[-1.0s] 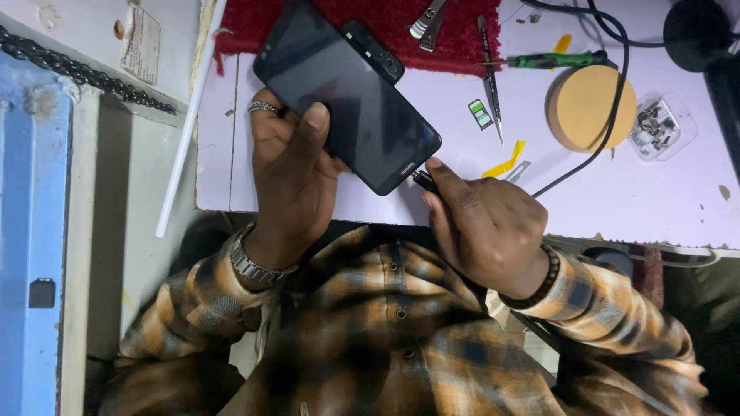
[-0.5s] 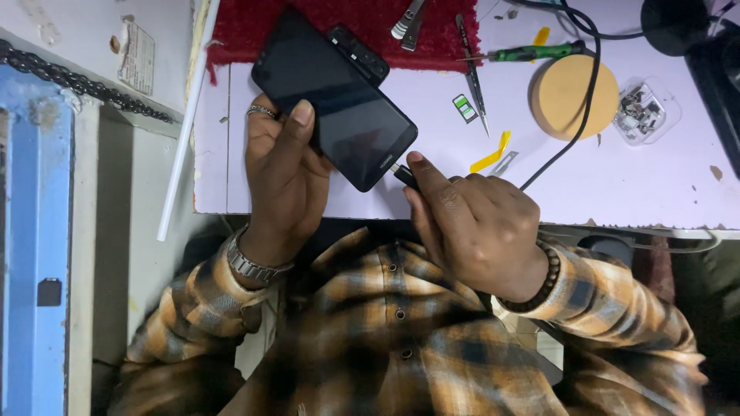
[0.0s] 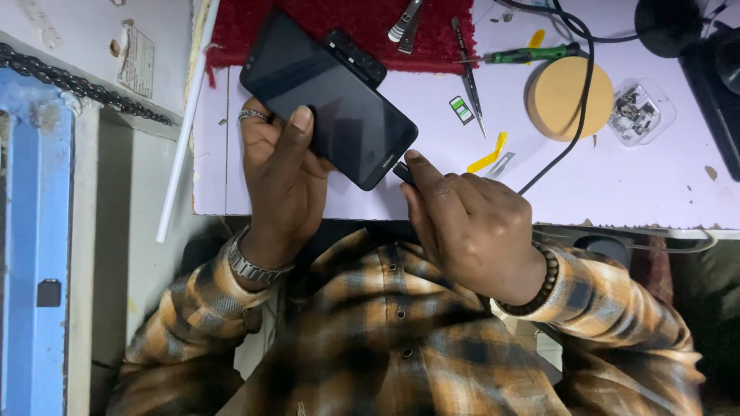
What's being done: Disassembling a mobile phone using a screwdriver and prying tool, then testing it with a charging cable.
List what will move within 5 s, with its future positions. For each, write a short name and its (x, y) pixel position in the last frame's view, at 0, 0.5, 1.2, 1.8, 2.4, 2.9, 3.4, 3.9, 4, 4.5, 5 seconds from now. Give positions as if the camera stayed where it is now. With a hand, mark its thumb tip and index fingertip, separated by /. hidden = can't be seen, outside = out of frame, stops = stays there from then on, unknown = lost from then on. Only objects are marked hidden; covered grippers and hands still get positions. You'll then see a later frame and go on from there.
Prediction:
black smartphone: (330, 101) (324, 98) (334, 101) (341, 103) (371, 101) (402, 85) (423, 85) (415, 115) (410, 118) (430, 114) (439, 76)
black charging cable: (584, 106) (579, 102) (654, 121) (615, 113) stops
black phone back cover: (355, 58) (355, 58) (355, 58) (355, 58) (355, 58) (338, 126) (368, 134) (385, 169) (386, 167) (386, 167) (394, 131)
left hand: (300, 114)/(288, 92) (294, 112)/(286, 89) (301, 122)/(286, 94) (308, 125)/(294, 93) (338, 141)/(316, 118) (317, 164)/(300, 133) (370, 235)/(355, 196) (378, 203)/(369, 168) (353, 168)/(341, 146) (351, 161)/(329, 163) (386, 200)/(378, 178)
right hand: (403, 190)/(413, 156) (409, 198)/(419, 165) (511, 124)/(517, 68) (453, 207)/(463, 118) (436, 163)/(436, 135) (465, 130)/(456, 104) (484, 124)/(480, 110) (467, 146)/(464, 134) (461, 155)/(459, 138) (503, 137)/(495, 129) (525, 109)/(504, 93)

